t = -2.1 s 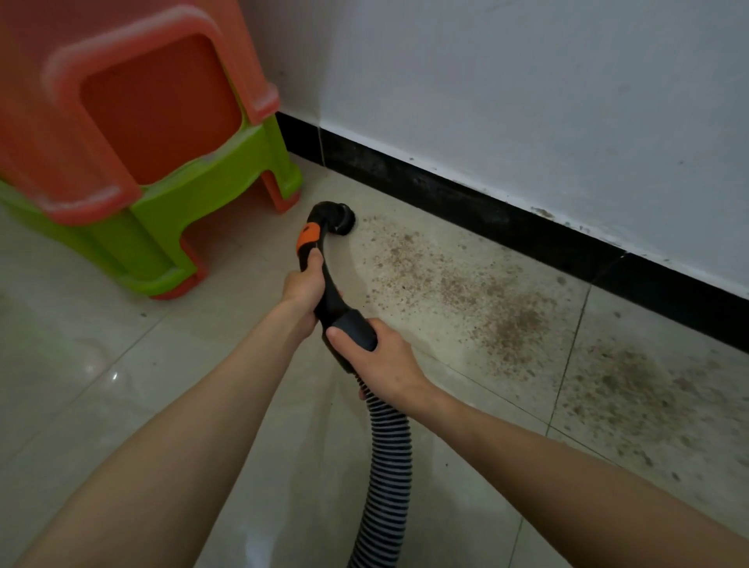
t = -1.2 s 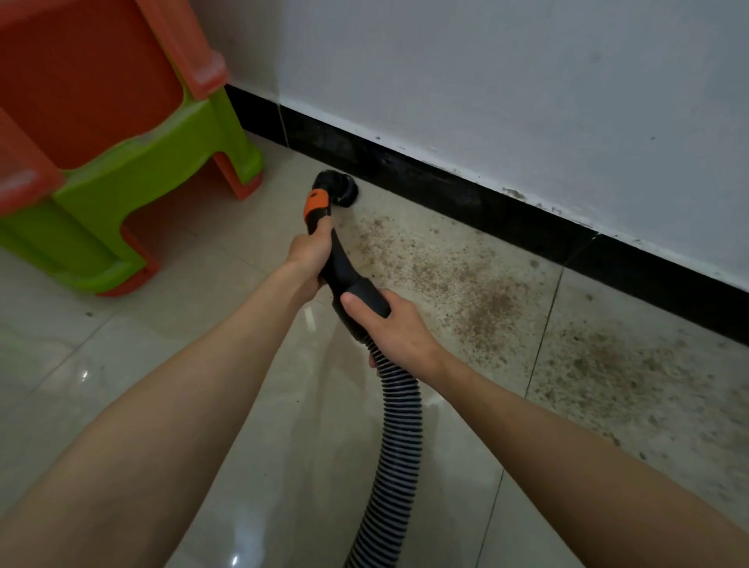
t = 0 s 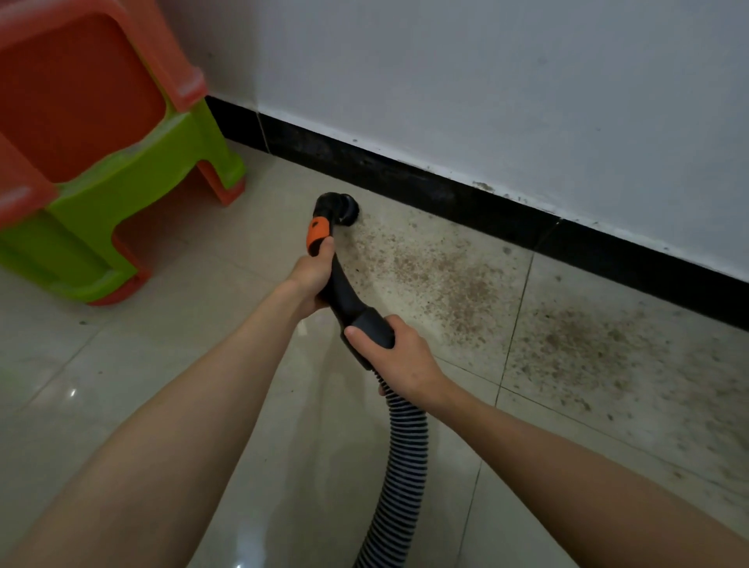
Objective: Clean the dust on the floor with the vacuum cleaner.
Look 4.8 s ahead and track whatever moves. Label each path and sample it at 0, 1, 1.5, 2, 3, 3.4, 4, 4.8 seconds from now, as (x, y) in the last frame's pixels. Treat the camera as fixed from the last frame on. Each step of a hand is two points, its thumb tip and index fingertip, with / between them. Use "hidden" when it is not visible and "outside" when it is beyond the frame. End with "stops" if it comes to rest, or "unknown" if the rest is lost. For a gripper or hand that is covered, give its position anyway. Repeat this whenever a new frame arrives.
black and orange vacuum nozzle with ribbed hose: (349, 305) (308, 302) (307, 348) (368, 327) (432, 331) (348, 315) (331, 369) (395, 360)
left hand: (333, 239)/(334, 264) (283, 238)/(285, 260) (275, 286)/(278, 304) (347, 259)/(343, 278) (430, 259)/(423, 283) (329, 248)/(324, 267) (297, 301)/(296, 316) (380, 285)/(377, 308)
right hand: (345, 326)/(365, 334) (299, 314)/(319, 321) (312, 374)/(337, 379) (378, 350)/(392, 361) (433, 357)/(446, 362) (352, 337)/(365, 340) (342, 401)/(364, 404) (404, 389)/(419, 398)

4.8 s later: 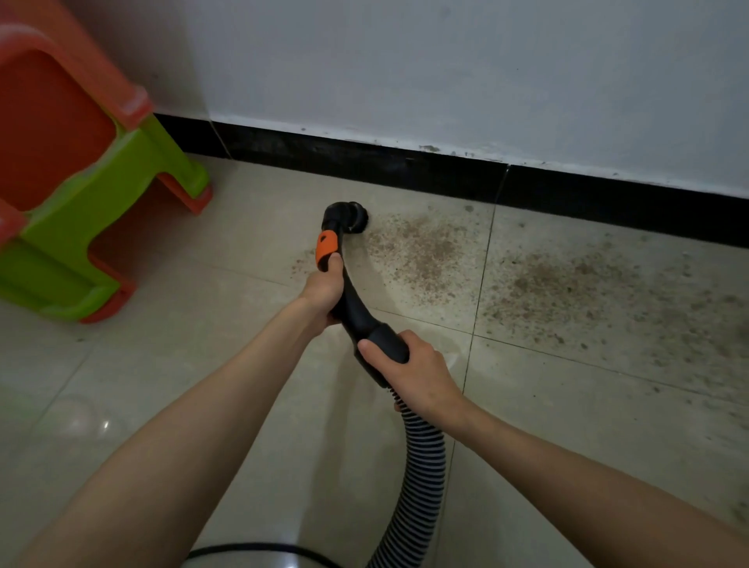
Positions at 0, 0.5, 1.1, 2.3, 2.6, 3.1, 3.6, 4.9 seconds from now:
black and orange vacuum nozzle with ribbed hose: (358, 321) (399, 311) (302, 323) (319, 379) (344, 381) (327, 338) (376, 395) (378, 421)
left hand: (336, 255)/(342, 280) (392, 239)/(395, 267) (272, 251)/(273, 277) (284, 320)/(293, 335) (312, 322)/(320, 338) (304, 280)/(312, 300) (346, 329)/(348, 344) (347, 353)/(352, 368)
right hand: (358, 340)/(380, 349) (396, 326)/(408, 337) (302, 337)/(317, 344) (300, 392)/(328, 399) (325, 395)/(350, 408) (305, 342)/(329, 367) (359, 404)/(386, 430) (359, 434)/(385, 457)

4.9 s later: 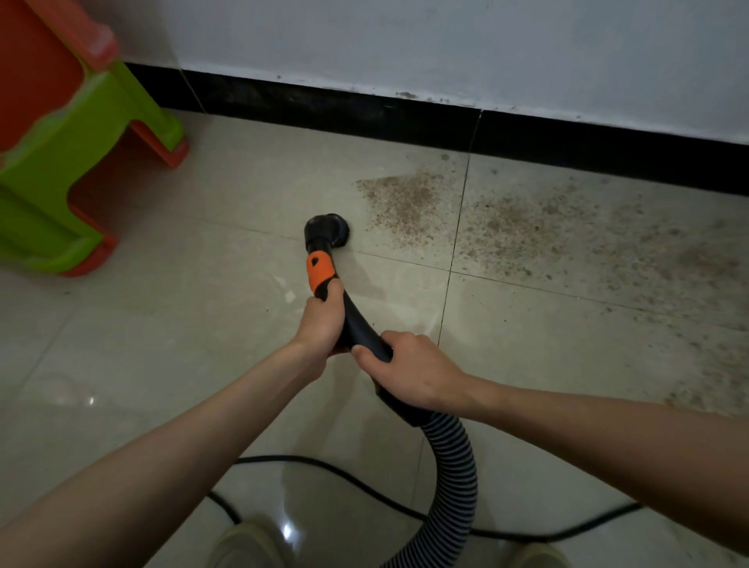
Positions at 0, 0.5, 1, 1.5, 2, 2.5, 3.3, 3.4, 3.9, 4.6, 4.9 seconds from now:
black and orange vacuum nozzle with ribbed hose: (366, 338) (385, 357) (274, 358) (374, 416) (417, 375) (362, 277) (387, 308) (388, 317) (410, 359) (399, 323) (382, 278)
left hand: (336, 282)/(340, 300) (353, 299)/(361, 319) (231, 309)/(245, 327) (341, 360)/(345, 372) (393, 315)/(395, 331) (344, 222)/(354, 244) (375, 245)/(375, 264) (374, 253)/(372, 271) (395, 292)/(399, 313) (392, 255)/(386, 278) (381, 216)/(375, 242)
right hand: (350, 343)/(374, 364) (368, 367)/(392, 389) (255, 367)/(290, 389) (368, 434)/(393, 462) (405, 386)/(427, 418) (340, 280)/(355, 302) (371, 302)/(381, 331) (373, 310)/(381, 342) (394, 358)/(406, 391) (381, 315)/(389, 344) (365, 268)/(371, 291)

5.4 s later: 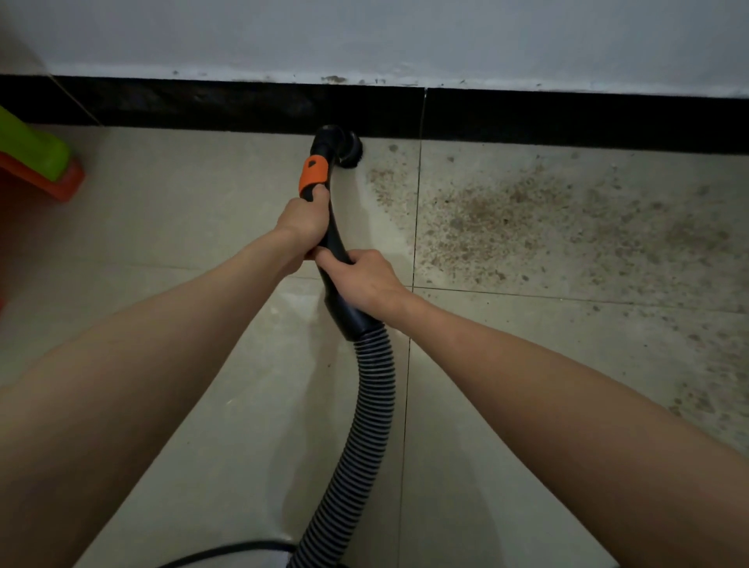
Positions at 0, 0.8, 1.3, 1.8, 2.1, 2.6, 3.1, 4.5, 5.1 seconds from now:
black and orange vacuum nozzle with ribbed hose: (335, 247) (408, 241) (354, 249) (414, 267) (388, 266) (369, 299) (400, 282) (405, 350) (398, 419)
left hand: (319, 184)/(322, 211) (401, 176)/(397, 203) (336, 189)/(339, 215) (397, 201)/(396, 228) (371, 200)/(376, 231) (347, 235)/(352, 267) (386, 221)/(389, 256) (392, 283)/(389, 310) (360, 343)/(357, 360)
right hand: (312, 249)/(327, 275) (391, 236)/(400, 266) (334, 255)/(352, 285) (393, 268)/(407, 300) (365, 267)/(385, 300) (347, 300)/(371, 344) (383, 279)/(393, 329) (389, 352)/(403, 412) (381, 435)/(409, 496)

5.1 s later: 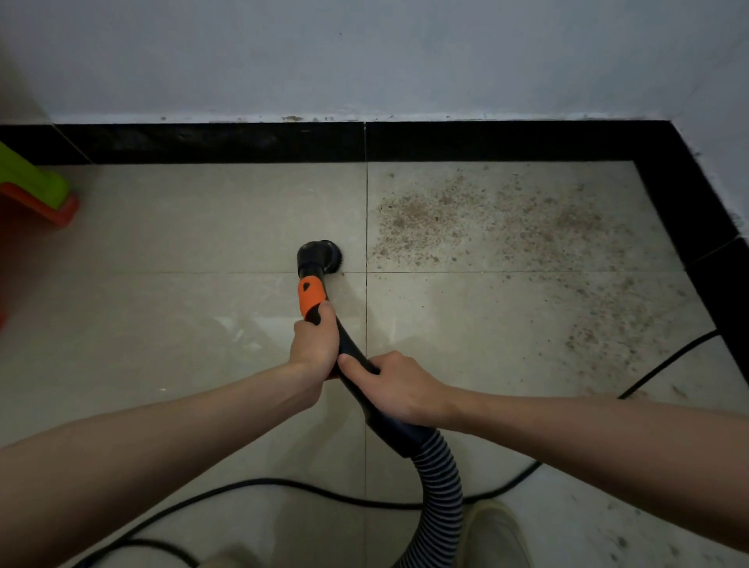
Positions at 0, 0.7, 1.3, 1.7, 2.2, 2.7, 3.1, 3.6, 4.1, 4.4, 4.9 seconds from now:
black and orange vacuum nozzle with ribbed hose: (353, 353) (367, 387) (421, 408) (355, 426) (449, 422) (399, 350) (385, 330) (388, 331) (361, 291) (363, 268) (372, 228)
left hand: (322, 303)/(322, 324) (349, 324)/(348, 346) (409, 346)/(401, 368) (327, 375)/(324, 395) (435, 356)/(421, 372) (390, 299)/(387, 317) (373, 274)/(366, 295) (384, 260)/(385, 282) (359, 227)/(358, 254) (361, 212)/(360, 238) (366, 177)/(361, 204)
right hand: (337, 350)/(361, 395) (365, 397)/(380, 437) (409, 414)/(419, 453) (352, 440)/(372, 479) (438, 427)/(442, 472) (389, 357)/(399, 397) (374, 332)/(381, 372) (382, 335)/(395, 368) (352, 292)/(358, 322) (354, 268)/(357, 296) (368, 225)/(383, 251)

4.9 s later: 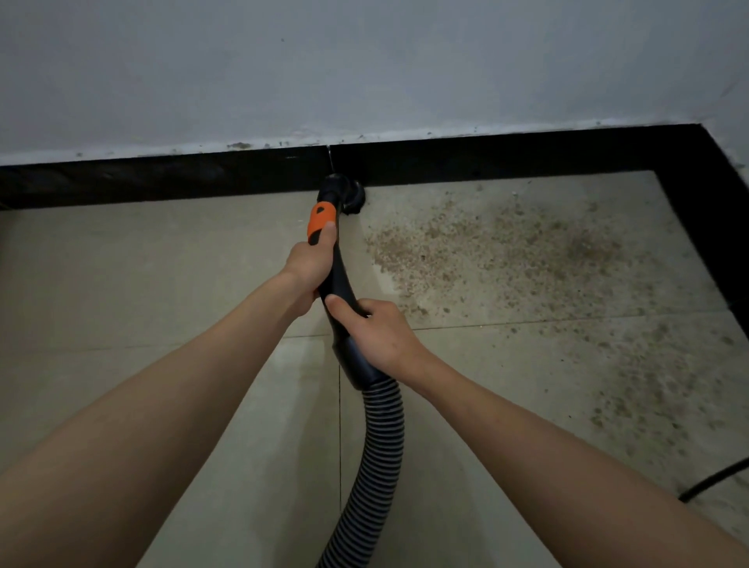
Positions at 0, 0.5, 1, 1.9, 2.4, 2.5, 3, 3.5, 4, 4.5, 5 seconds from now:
black and orange vacuum nozzle with ribbed hose: (338, 289) (399, 292) (457, 281) (389, 330) (469, 316) (479, 316) (452, 306) (380, 353) (414, 373) (457, 357) (434, 334)
left hand: (328, 221)/(328, 250) (383, 230)/(385, 259) (443, 231)/(443, 253) (368, 254)/(370, 279) (451, 240)/(446, 264) (463, 239)/(458, 265) (437, 233)/(431, 257) (347, 278)/(352, 305) (384, 295)/(388, 319) (447, 274)/(446, 305) (423, 255)/(416, 281)
right hand: (328, 294)/(350, 329) (392, 293)/(405, 326) (447, 284)/(454, 311) (378, 348)/(388, 352) (469, 335)/(475, 352) (479, 330)/(485, 352) (448, 318)/(454, 341) (377, 376)/(390, 388) (411, 396)/(429, 415) (452, 372)/(462, 395) (426, 347)/(432, 365)

